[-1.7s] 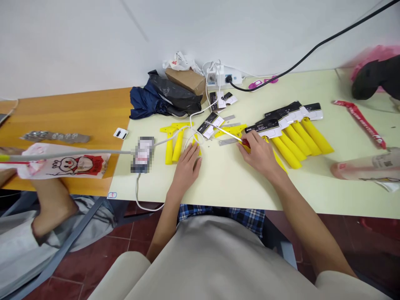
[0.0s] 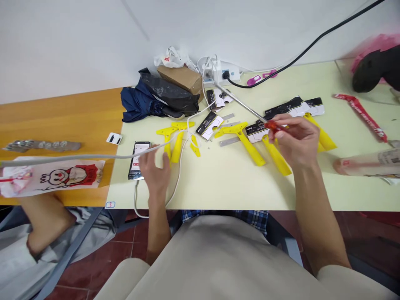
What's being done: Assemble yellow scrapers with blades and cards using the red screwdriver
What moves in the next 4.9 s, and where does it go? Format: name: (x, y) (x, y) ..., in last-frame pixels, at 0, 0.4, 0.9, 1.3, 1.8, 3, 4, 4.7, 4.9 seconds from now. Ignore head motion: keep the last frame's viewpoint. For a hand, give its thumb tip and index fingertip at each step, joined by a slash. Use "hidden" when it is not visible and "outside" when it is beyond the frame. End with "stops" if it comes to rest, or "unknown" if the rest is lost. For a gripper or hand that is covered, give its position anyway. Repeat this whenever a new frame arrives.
red-handled screwdriver: (259, 117) (289, 79) (211, 85) (239, 64) (258, 62) (250, 81) (223, 117) (232, 127) (233, 121)
left hand: (167, 155)/(161, 145) (151, 151)/(133, 141) (151, 152)/(137, 142) (145, 172)/(142, 166) (168, 173)/(168, 168) (149, 173)/(144, 168) (161, 164)/(155, 155) (168, 160)/(167, 152) (168, 160)/(167, 152)
right hand: (273, 134)/(280, 125) (272, 77)/(301, 25) (206, 105)/(208, 92) (225, 60)/(228, 42) (246, 37)/(247, 3) (230, 89)/(234, 96) (210, 124)/(209, 117) (225, 136)/(222, 129) (224, 126)/(222, 123)

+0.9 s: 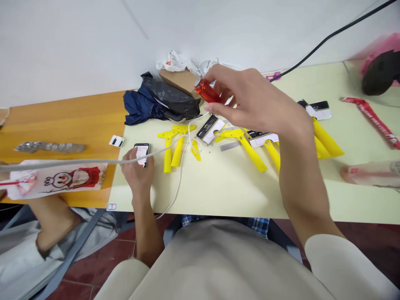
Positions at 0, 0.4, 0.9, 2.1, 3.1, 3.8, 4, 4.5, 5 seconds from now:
red-handled screwdriver: (209, 93) (235, 76) (256, 72) (252, 94) (221, 123) (229, 132) (230, 126) (239, 113) (332, 168)
yellow scraper handle: (249, 150) (249, 150) (249, 150) (249, 150) (249, 150) (249, 150) (243, 152) (237, 146) (237, 146)
left hand: (152, 155)/(138, 146) (146, 175)/(143, 169) (168, 177)/(169, 172) (150, 177)/(145, 172) (161, 168)/(156, 159) (168, 164)/(167, 156) (168, 164)/(167, 156) (168, 164)/(168, 156) (179, 165)/(180, 158)
right hand: (205, 113)/(206, 99) (220, 72)/(224, 54) (243, 48)/(243, 15) (228, 99)/(233, 105) (211, 128)/(210, 121) (226, 141)/(223, 133) (225, 131)/(223, 127) (228, 119)/(230, 116) (276, 153)/(287, 151)

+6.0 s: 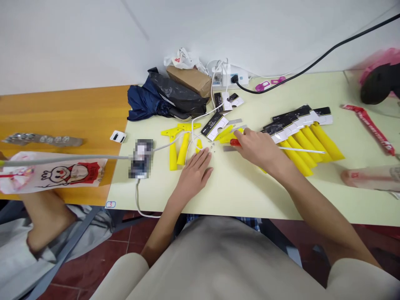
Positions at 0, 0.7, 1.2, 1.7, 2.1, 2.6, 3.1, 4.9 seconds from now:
red-handled screwdriver: (272, 148) (249, 159) (243, 118) (247, 116) (249, 112) stops
yellow scraper handle: (238, 139) (225, 184) (229, 183) (231, 184) (225, 186) (225, 184) (224, 183) (220, 154)
yellow clamp plate: hidden (237, 140) (237, 140) (237, 140) (232, 142) (229, 136) (220, 143) (222, 122)
left hand: (211, 170)/(215, 153) (210, 162)/(210, 161) (215, 161)/(217, 160) (217, 168)/(225, 161) (209, 167)/(220, 168) (213, 167)/(219, 158) (210, 166)/(212, 160) (226, 139)/(225, 130)
right hand: (238, 142)/(239, 138) (220, 152)/(225, 146) (246, 122)/(235, 125) (245, 133)/(245, 130) (237, 145)/(234, 140) (229, 137)/(229, 137) (219, 151)/(216, 143) (229, 121)/(223, 121)

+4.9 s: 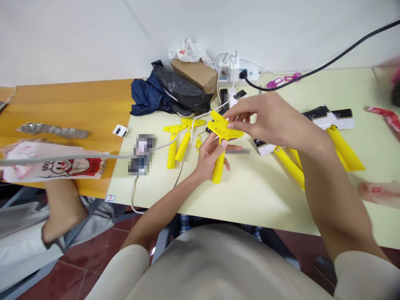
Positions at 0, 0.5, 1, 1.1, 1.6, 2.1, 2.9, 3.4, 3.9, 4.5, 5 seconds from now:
yellow scraper handle: (221, 156) (220, 160) (219, 158) (217, 156) (209, 152) (208, 151) (217, 158) stops
yellow clamp plate: (224, 122) (224, 134) (223, 134) (220, 133) (208, 128) (206, 127) (223, 137) (224, 137) (228, 141) stops
metal scraper blade: (238, 151) (238, 151) (238, 151) (238, 151) (238, 151) (229, 146) (236, 124) (235, 125) (231, 132) stops
left hand: (228, 141)/(228, 130) (228, 140)/(230, 133) (225, 138)/(228, 134) (223, 137)/(225, 134) (211, 132)/(214, 129) (208, 128)/(212, 130) (224, 139)/(228, 137) (225, 140)/(229, 138) (228, 144)/(232, 141) stops
right hand: (232, 122)/(226, 121) (228, 132)/(226, 137) unknown

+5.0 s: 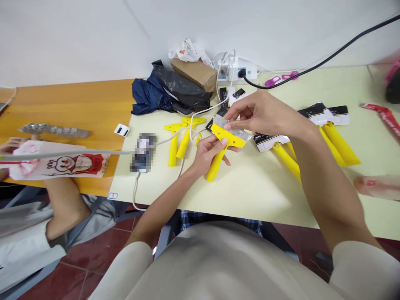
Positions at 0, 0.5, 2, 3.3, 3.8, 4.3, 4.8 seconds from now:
yellow scraper handle: (218, 156) (219, 157) (218, 156) (217, 156) (213, 147) (215, 166) (219, 161)
yellow clamp plate: (228, 137) (230, 139) (227, 136) (226, 134) (208, 125) (218, 144) (218, 141)
metal scraper blade: (232, 128) (233, 126) (231, 130) (228, 128) (208, 118) (215, 141) (220, 132)
left hand: (228, 140)/(232, 138) (230, 142)/(234, 141) (227, 137)/(231, 137) (227, 136)/(228, 137) (211, 125)/(214, 126) (215, 139)/(224, 150) (218, 143)/(224, 144)

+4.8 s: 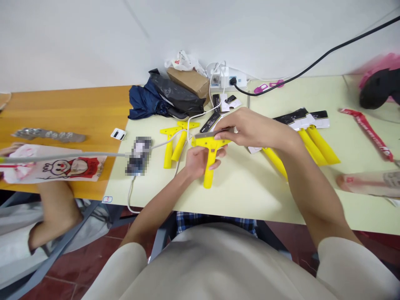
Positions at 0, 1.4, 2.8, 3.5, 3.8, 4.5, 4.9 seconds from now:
yellow scraper handle: (211, 162) (213, 140) (214, 162) (215, 163) (214, 163) (208, 156) (200, 149)
yellow clamp plate: (210, 142) (219, 131) (221, 142) (224, 142) (223, 143) (211, 135) (197, 127)
metal scraper blade: (209, 134) (221, 120) (224, 135) (227, 137) (226, 137) (212, 128) (198, 120)
left hand: (209, 145)/(216, 146) (217, 144)/(217, 128) (222, 142)/(223, 143) (223, 144)/(225, 142) (222, 144)/(224, 143) (211, 135)/(212, 134) (198, 127)/(198, 130)
right hand: (218, 137)/(218, 144) (213, 132)/(218, 128) (221, 133)/(220, 139) (227, 137)/(229, 141) (227, 137)/(229, 142) (232, 118)/(232, 122) (236, 131)/(235, 129)

